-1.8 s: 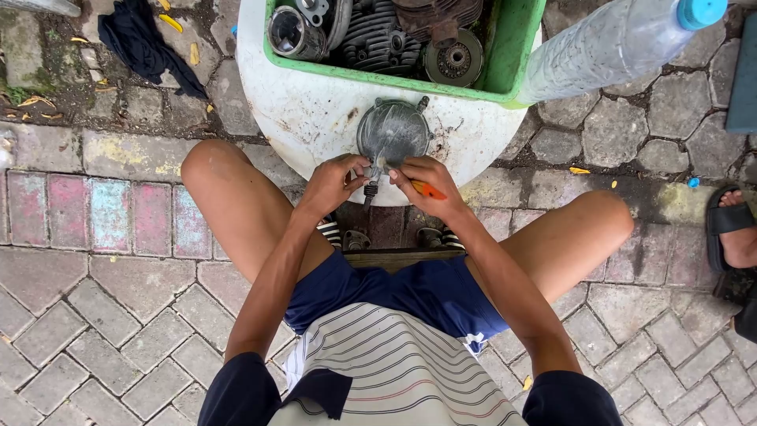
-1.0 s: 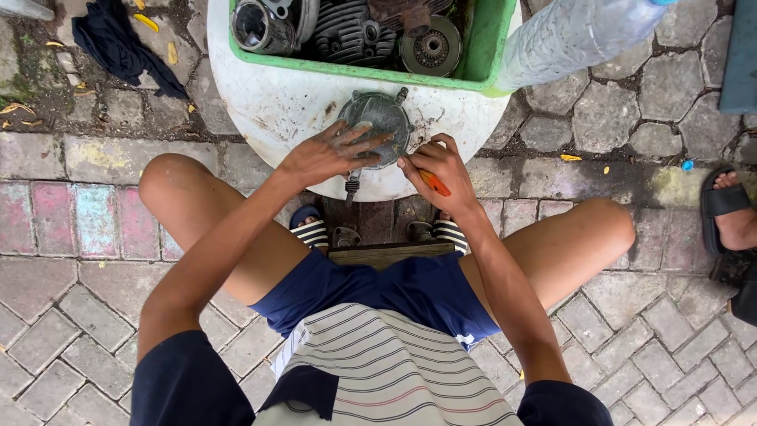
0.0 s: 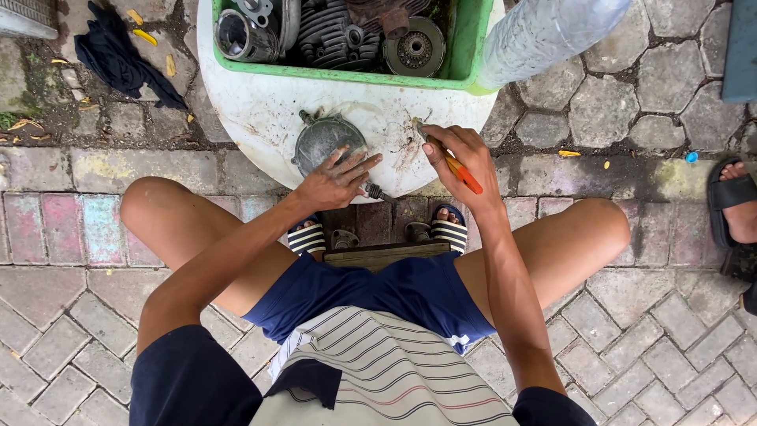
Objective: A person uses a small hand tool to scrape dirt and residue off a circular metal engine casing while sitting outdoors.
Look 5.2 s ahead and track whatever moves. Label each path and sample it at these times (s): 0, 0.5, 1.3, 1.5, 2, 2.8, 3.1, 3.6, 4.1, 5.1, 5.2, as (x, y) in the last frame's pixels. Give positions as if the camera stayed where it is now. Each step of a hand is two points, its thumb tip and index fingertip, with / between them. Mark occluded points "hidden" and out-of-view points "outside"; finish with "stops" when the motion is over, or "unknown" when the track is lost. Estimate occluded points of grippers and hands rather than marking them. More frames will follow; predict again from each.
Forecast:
round grey metal engine casing: (330, 149) (334, 164) (333, 167) (344, 165) (338, 147) stops
small orange-handled brush: (451, 161) (451, 166) (470, 157) (471, 154) (435, 171) (420, 178) (415, 181) (419, 175) (429, 168) (414, 178) (396, 184)
left hand: (370, 193)/(369, 173) (380, 192)/(374, 178) (379, 195)/(375, 182) (388, 185)/(384, 174) (391, 155)/(374, 129) (367, 166)/(360, 133) (373, 167)/(368, 136) (375, 168)/(371, 140) (377, 171)/(373, 143) (371, 159)/(369, 142) (367, 158)/(367, 139)
right hand: (426, 144)/(422, 133) (429, 150)/(428, 136) (450, 143)/(447, 129) (453, 137)/(451, 122) (417, 157)/(415, 144) (413, 161)/(409, 147) (402, 164)/(398, 151) (408, 160)/(404, 149) (421, 153)/(415, 146) (405, 159)/(400, 151) (379, 171)/(373, 162)

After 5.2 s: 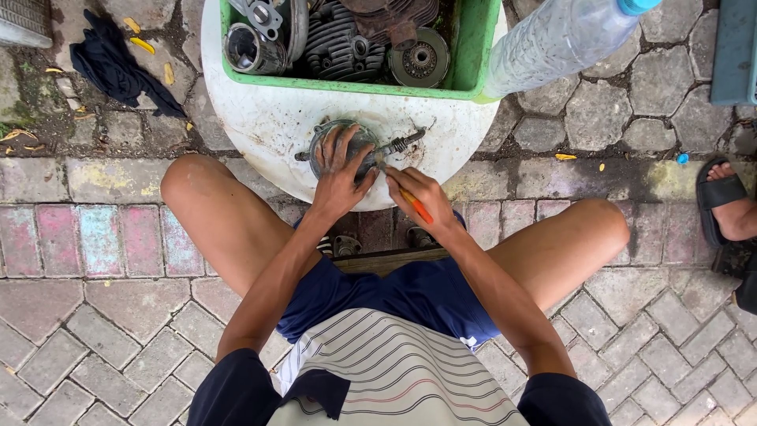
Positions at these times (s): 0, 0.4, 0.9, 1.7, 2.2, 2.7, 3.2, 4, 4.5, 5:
small orange-handled brush: (405, 193) (398, 197) (396, 207) (394, 211) (408, 187) (396, 197) (414, 190) (439, 185) (440, 181) (428, 158)
left hand: (373, 166)/(373, 147) (358, 166)/(357, 138) (341, 158)/(331, 132) (344, 156)/(332, 131) (336, 157)/(326, 135) (359, 165)/(361, 152) (368, 165)/(371, 155) (362, 166)/(368, 157) (365, 164)/(370, 157) (371, 166)/(377, 156)
right hand: (388, 180)/(382, 171) (384, 181)/(378, 172) (383, 193)/(378, 188) (382, 196)/(379, 191) (394, 168)/(384, 156) (379, 180)/(370, 176) (401, 170)/(391, 166) (429, 163)/(420, 156) (424, 159)/(416, 153) (410, 141)/(407, 145)

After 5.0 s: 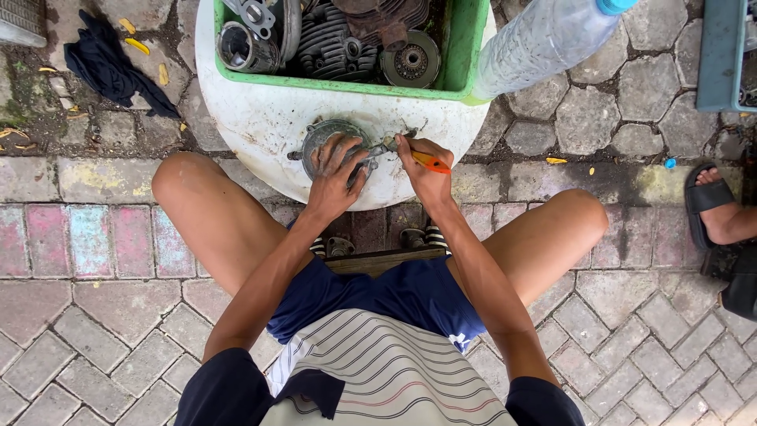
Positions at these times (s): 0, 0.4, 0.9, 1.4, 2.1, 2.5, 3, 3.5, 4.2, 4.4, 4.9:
small orange-handled brush: (419, 156) (409, 153) (414, 148) (417, 145) (417, 147) (418, 158) (415, 171) (423, 182) (421, 188) stops
right hand: (401, 139)/(398, 144) (385, 135)/(388, 138) (399, 128)/(398, 145) (406, 129)/(406, 150) (409, 132)/(411, 158) (396, 138)/(394, 149) (396, 152)/(390, 150) (405, 165)/(399, 162) (405, 171)/(400, 164) (414, 165)/(409, 157) (411, 167)/(405, 160)

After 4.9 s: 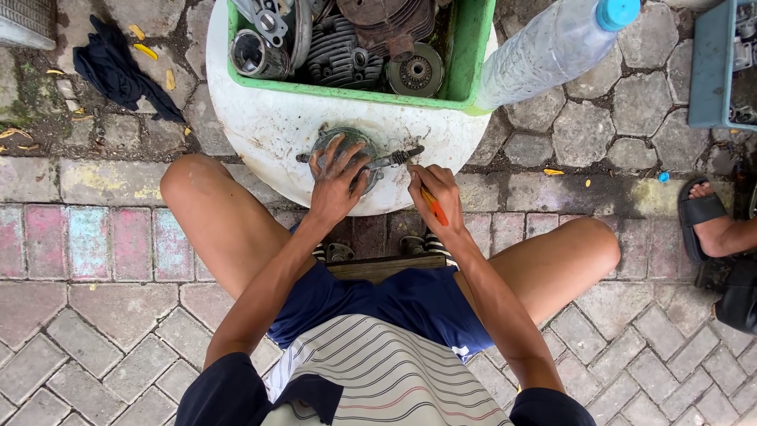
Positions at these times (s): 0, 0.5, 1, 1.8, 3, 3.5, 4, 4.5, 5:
small orange-handled brush: (427, 195) (418, 196) (419, 193) (422, 198) (441, 198) (427, 202) (427, 200) (393, 205) (369, 201)
left hand: (366, 168)/(369, 160) (363, 168)/(366, 161) (362, 168)/(366, 160) (363, 166)/(367, 159) (390, 166)/(391, 154) (395, 163)/(393, 149) (382, 165)/(384, 155) (339, 177)/(345, 146) (328, 175)/(334, 148)
right hand: (415, 173)/(408, 167) (406, 177)/(401, 172) (407, 177)/(402, 170) (407, 179)/(403, 171) (424, 191)/(421, 184) (421, 199)/(411, 187) (424, 196)/(415, 190) (389, 204)/(380, 190) (362, 197)/(353, 184)

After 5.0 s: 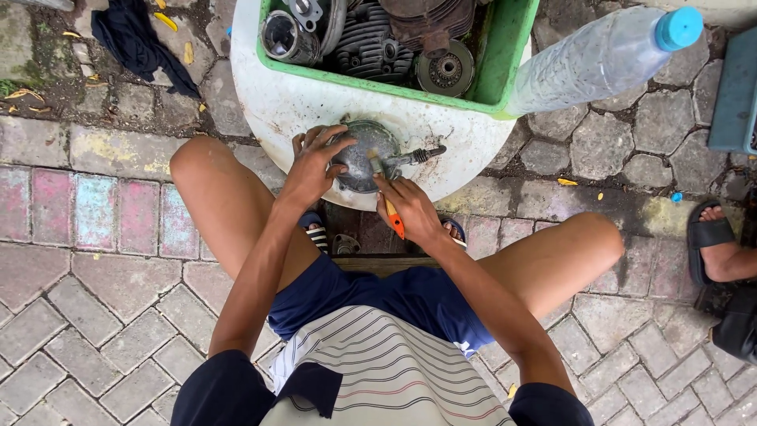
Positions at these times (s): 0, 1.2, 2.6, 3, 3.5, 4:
small orange-handled brush: (388, 199) (391, 196) (423, 206) (425, 206) (421, 209) (414, 213)
left hand: (346, 167)/(355, 141) (343, 163)/(348, 139) (385, 173)/(385, 143) (385, 173)/(385, 143) (379, 164)/(384, 144) (373, 155)/(378, 139)
right hand: (381, 194)/(373, 180) (377, 184)/(373, 189) (415, 191)/(404, 185) (420, 191)/(406, 188) (414, 195)/(404, 187) (405, 201)/(397, 196)

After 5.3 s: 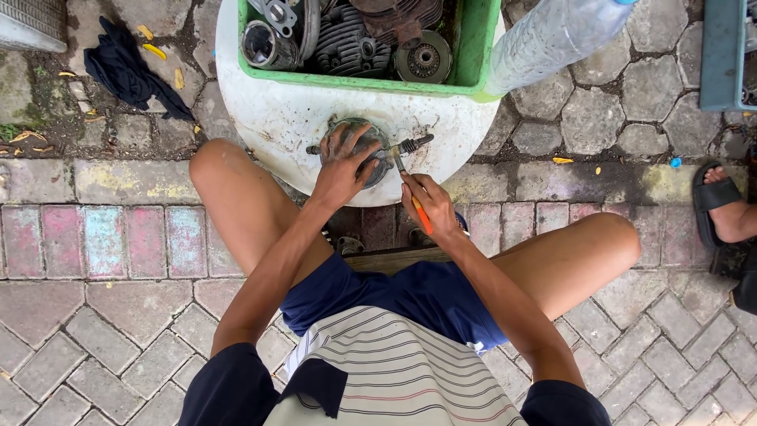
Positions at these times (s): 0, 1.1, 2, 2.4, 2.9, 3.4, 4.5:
small orange-handled brush: (413, 195) (395, 218) (375, 176) (361, 183) (333, 161) (310, 159) (351, 187)
left hand: (375, 158)/(380, 145) (371, 161)/(386, 148) (328, 167)/(325, 141) (318, 170)/(318, 150) (314, 171)/(312, 148) (301, 181)/(290, 146) (296, 191)/(292, 155)
right hand: (406, 187)/(402, 176) (384, 208)/(381, 202) (360, 165)/(353, 158) (342, 175)/(338, 175) (316, 158)/(326, 170) (293, 164)/(312, 167) (333, 187)/(345, 195)

